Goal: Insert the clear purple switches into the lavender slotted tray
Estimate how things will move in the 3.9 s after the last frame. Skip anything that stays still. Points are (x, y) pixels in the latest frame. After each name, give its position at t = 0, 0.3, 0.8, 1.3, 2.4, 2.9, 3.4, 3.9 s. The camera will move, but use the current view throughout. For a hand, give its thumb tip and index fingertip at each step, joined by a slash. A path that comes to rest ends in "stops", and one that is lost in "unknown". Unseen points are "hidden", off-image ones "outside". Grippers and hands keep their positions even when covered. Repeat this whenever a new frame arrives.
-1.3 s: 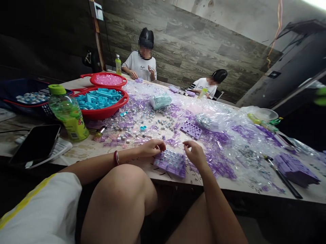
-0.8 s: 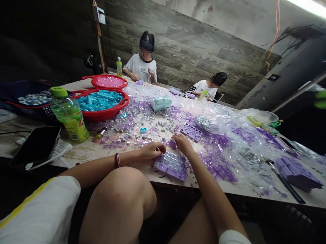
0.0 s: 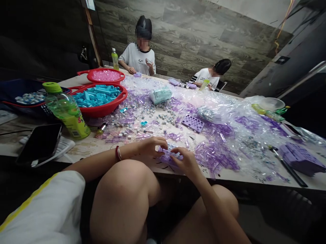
left hand: (164, 153)/(167, 152) (161, 154)/(164, 153) (163, 154)/(161, 157) (162, 155)/(157, 158) (161, 157)/(160, 160) (163, 155)/(167, 155) (159, 154)/(164, 154) (162, 155)/(164, 157)
right hand: (173, 155)/(171, 153) (172, 156)/(169, 154) (172, 157)/(167, 157) (169, 154)/(169, 162) (167, 154)/(165, 161) (170, 165)/(171, 144) (169, 156)/(166, 155) (170, 156)/(166, 156)

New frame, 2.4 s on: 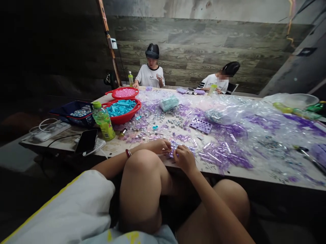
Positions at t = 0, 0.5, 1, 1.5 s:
left hand: (170, 153)/(169, 155) (171, 151)/(175, 151) (168, 150)/(172, 150) (170, 150)/(173, 153)
right hand: (175, 150)/(174, 156) (179, 161)/(179, 142) (177, 152)/(174, 151) (178, 152)/(175, 152)

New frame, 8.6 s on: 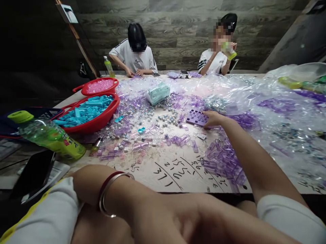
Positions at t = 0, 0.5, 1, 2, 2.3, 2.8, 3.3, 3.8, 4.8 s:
lavender slotted tray with open slots: (198, 118) (190, 137) (164, 158) (180, 169) stops
right hand: (204, 128)/(200, 113) (200, 152)/(190, 123) (180, 136)/(180, 125) (175, 155)/(173, 152) (168, 156)/(166, 157) (168, 157)/(165, 160) (157, 146)/(153, 143) (163, 142)/(158, 142) (169, 156)/(166, 155)

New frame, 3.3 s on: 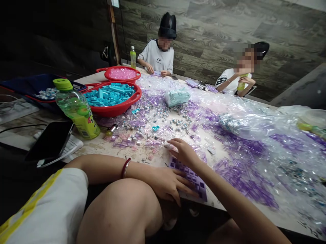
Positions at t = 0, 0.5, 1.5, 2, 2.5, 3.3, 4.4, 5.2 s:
lavender slotted tray with open slots: (190, 179) (189, 177) (187, 178) (188, 178) (188, 179) (187, 179) (188, 181) (191, 188)
left hand: (174, 200)/(178, 209) (176, 201)/(180, 207) (175, 199)/(180, 208) (175, 200)/(180, 210) (176, 200)/(176, 210) (175, 198)/(176, 209) (177, 201)/(179, 209) (179, 203)/(179, 224)
right hand: (171, 148)/(167, 144) (177, 146)/(172, 144) (183, 162)/(180, 159) (182, 162)/(178, 161) (181, 163)/(177, 162) (182, 163)/(178, 160) (182, 163)/(178, 164) (185, 169)/(184, 169)

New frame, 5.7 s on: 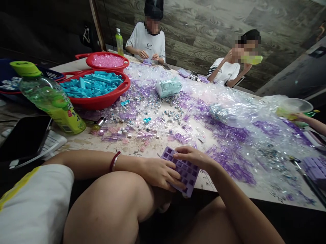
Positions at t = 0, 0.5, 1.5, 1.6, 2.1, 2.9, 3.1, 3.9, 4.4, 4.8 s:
lavender slotted tray with open slots: (181, 171) (178, 179) (174, 174) (174, 175) (176, 170) stops
left hand: (172, 190)/(171, 204) (177, 168)/(179, 154) (172, 160)/(172, 157) (172, 160)/(172, 157) (171, 157)/(173, 154) stops
right hand: (172, 156)/(178, 162) (171, 163)/(179, 169) (174, 121)/(170, 122) (175, 122)/(172, 123) (178, 148)/(177, 145) (176, 156)/(171, 157) (185, 149)/(181, 146) (196, 137)/(192, 134) (194, 140)/(193, 140) (184, 156)/(183, 156)

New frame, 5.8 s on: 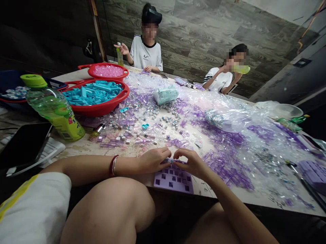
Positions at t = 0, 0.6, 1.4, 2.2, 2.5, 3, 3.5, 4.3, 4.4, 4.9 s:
right hand: (175, 162)/(175, 161) (185, 161)/(181, 156) (188, 129)/(183, 128) (176, 165)/(174, 164) (174, 161)/(174, 160) (173, 162)/(170, 161) (171, 161)/(171, 163) stops

